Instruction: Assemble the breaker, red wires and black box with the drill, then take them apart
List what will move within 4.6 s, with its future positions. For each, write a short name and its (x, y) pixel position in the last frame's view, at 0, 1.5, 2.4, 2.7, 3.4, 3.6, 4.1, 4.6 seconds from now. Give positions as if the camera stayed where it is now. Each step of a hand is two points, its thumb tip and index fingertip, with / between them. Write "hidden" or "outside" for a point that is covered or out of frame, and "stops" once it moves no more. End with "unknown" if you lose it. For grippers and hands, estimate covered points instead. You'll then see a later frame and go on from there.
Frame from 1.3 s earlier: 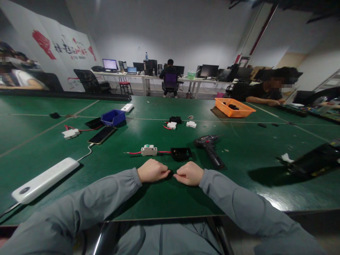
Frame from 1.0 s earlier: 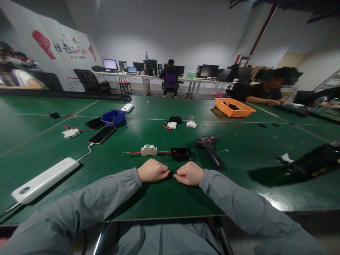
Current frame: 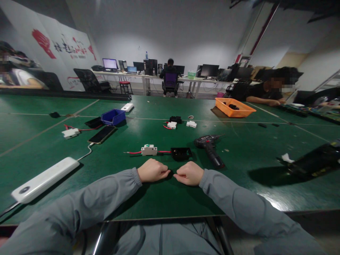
wired white breaker and black box assembly: (162, 152) (162, 152) (161, 148) (156, 142) (130, 133) (132, 131) (134, 130) (134, 128)
left hand: (169, 171)/(160, 174) (169, 160)/(177, 151) (171, 154)/(171, 149) (163, 145)/(161, 142) (134, 134)/(129, 134) (134, 133)/(130, 130) (137, 136)/(136, 128) (134, 136)/(137, 128)
right hand: (175, 176)/(185, 179) (176, 179)/(182, 179) (176, 179)/(181, 179) (176, 179)/(183, 180) (176, 179)/(183, 180) (175, 178)/(184, 179) (192, 154)/(193, 156) (205, 150)/(205, 143)

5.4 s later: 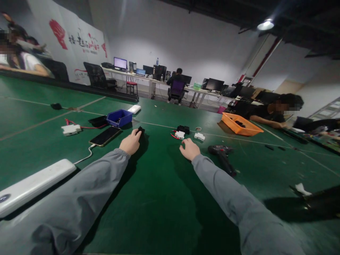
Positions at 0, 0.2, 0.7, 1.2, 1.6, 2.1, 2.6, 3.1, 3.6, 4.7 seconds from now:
short red wire: (175, 137) (176, 137) (179, 144) (178, 169) stops
white circuit breaker: (180, 135) (180, 135) (180, 135) (180, 135) (180, 135) (177, 150) (175, 167) stops
short red wire: (176, 131) (176, 131) (176, 131) (176, 131) (176, 131) (176, 131) (176, 131) (178, 132) (178, 141) (181, 162)
right hand: (182, 146)/(183, 144) (175, 140)/(176, 136) (177, 147)/(176, 146) (185, 149)/(183, 147) (180, 143)/(182, 138) (176, 148)/(175, 145) (179, 136)/(178, 132) (180, 135)/(181, 133) (182, 144)/(181, 144) (182, 131)/(183, 126)

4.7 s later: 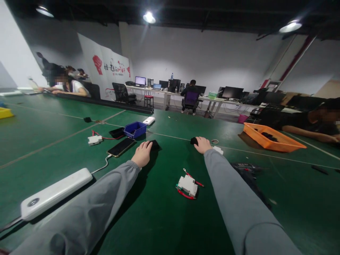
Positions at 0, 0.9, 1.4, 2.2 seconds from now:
black plastic box: (196, 141) (213, 179) (207, 177) (206, 176)
left hand: (145, 153)/(152, 143) (146, 154)/(154, 143) (149, 153)/(153, 143) (154, 151)/(152, 144)
right hand: (195, 144)/(196, 138) (217, 184)/(217, 175) (212, 184)/(210, 175) (204, 195)/(203, 188)

